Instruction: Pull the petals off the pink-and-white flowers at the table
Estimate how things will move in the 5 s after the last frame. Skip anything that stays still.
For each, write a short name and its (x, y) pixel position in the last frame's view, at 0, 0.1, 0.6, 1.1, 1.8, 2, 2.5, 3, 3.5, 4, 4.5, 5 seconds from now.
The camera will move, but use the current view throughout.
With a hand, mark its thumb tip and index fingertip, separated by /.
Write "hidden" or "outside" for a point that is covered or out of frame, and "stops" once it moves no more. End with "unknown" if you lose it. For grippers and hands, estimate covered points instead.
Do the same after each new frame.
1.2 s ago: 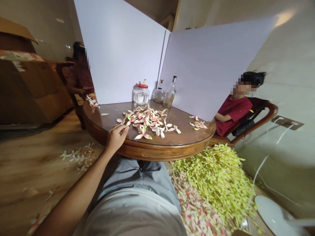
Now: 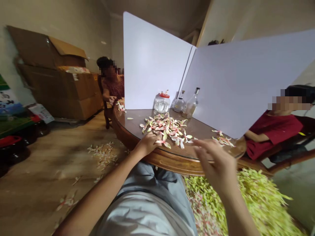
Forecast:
pink-and-white flower: hidden hidden hidden hidden hidden (168, 139) (167, 132) (175, 132) (179, 129) stops
left hand: (162, 143)/(161, 143) (162, 142)/(162, 143) (166, 143)/(167, 141) (163, 136)/(166, 127) (144, 124)/(145, 116) (141, 127)/(139, 115) (167, 135)/(170, 124) (172, 135)/(172, 129) (172, 134)/(172, 136) (175, 132)/(174, 134) stops

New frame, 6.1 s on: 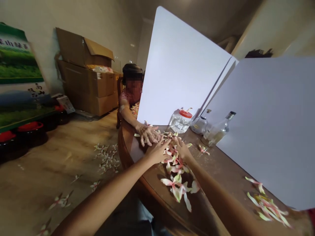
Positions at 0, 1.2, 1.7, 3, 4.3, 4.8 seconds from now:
pile of pink-and-white flowers: (170, 147) (152, 144) (164, 151) (187, 164) (193, 168) (193, 162)
left hand: (171, 157)/(170, 138) (147, 159)/(148, 153) (153, 166)/(154, 155) (163, 131)/(164, 129) (204, 186)/(217, 180) unknown
right hand: (173, 138)/(172, 137) (156, 141)/(159, 130) (158, 140)/(159, 138) (204, 151)/(201, 146) (227, 196)/(222, 196) (157, 196)/(159, 192)

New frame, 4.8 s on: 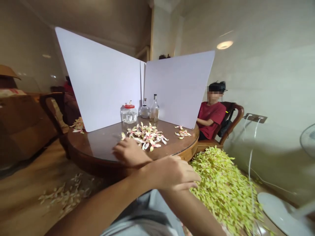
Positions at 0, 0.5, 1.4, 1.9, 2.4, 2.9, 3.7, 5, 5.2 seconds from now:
pink-and-white flower: hidden hidden hidden hidden (149, 144) (149, 146) (138, 142) stops
left hand: (193, 186)/(195, 182) (147, 143)/(146, 142) (154, 150)/(157, 142) (146, 147)/(146, 138) (144, 146)/(147, 145) (144, 147)/(147, 146) (137, 141)/(137, 140) (137, 143)/(136, 143) (137, 143)/(136, 144)

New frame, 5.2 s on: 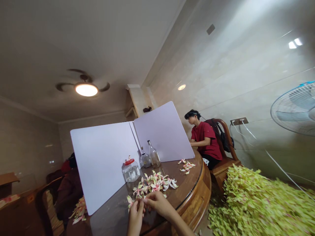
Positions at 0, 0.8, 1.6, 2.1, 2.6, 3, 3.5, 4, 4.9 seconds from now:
pink-and-white flower: (143, 200) (144, 199) (144, 198) (142, 199) (137, 203) (142, 200) (145, 194) (152, 192) (154, 189)
left hand: (143, 200)/(145, 203) (144, 198)/(145, 205) (143, 196)/(144, 201) (140, 195)/(142, 204) (145, 193)/(144, 193) (141, 194)/(142, 200) (145, 194)/(145, 197) (148, 189)/(147, 192) (150, 191)/(149, 194)
right hand: (142, 199)/(144, 206) (142, 197)/(146, 206) (141, 203)/(147, 211) (142, 198)/(149, 210) (139, 201)/(145, 209) (142, 198)/(146, 207) (147, 195)/(144, 195) (154, 187)/(152, 189) (154, 187)/(156, 187)

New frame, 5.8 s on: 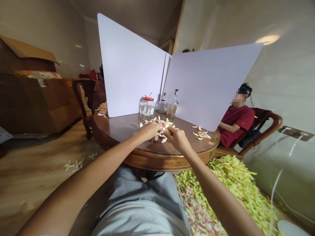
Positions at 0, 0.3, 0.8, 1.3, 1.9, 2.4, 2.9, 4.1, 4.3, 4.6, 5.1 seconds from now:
left hand: (161, 131)/(160, 132) (159, 130)/(161, 130) (161, 133)/(161, 133) (161, 132)/(161, 126) (154, 135)/(156, 133) (152, 135)/(154, 134) (152, 135)/(155, 133) (156, 131)/(155, 132) (151, 125)/(150, 127) (141, 121)/(141, 122) (155, 130)/(154, 129)
right hand: (165, 131)/(168, 137) (167, 132)/(168, 138) (166, 135)/(167, 141) (166, 135)/(168, 137) (187, 129)/(189, 127) (167, 137)/(167, 134) (176, 131)/(179, 132) (157, 134)/(162, 142) (158, 134)/(161, 141) (165, 129)/(164, 135) (159, 133)/(160, 139)

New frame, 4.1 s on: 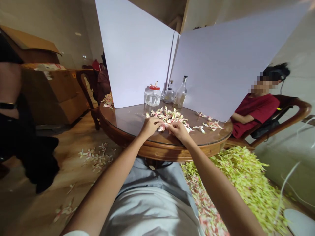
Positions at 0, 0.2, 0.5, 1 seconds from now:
left hand: (164, 122)/(163, 123) (159, 116)/(157, 118) (147, 111)/(148, 113) (163, 121)/(162, 120)
right hand: (165, 126)/(170, 133) (166, 125)/(170, 132) (173, 119)/(172, 126) (167, 124)/(168, 130)

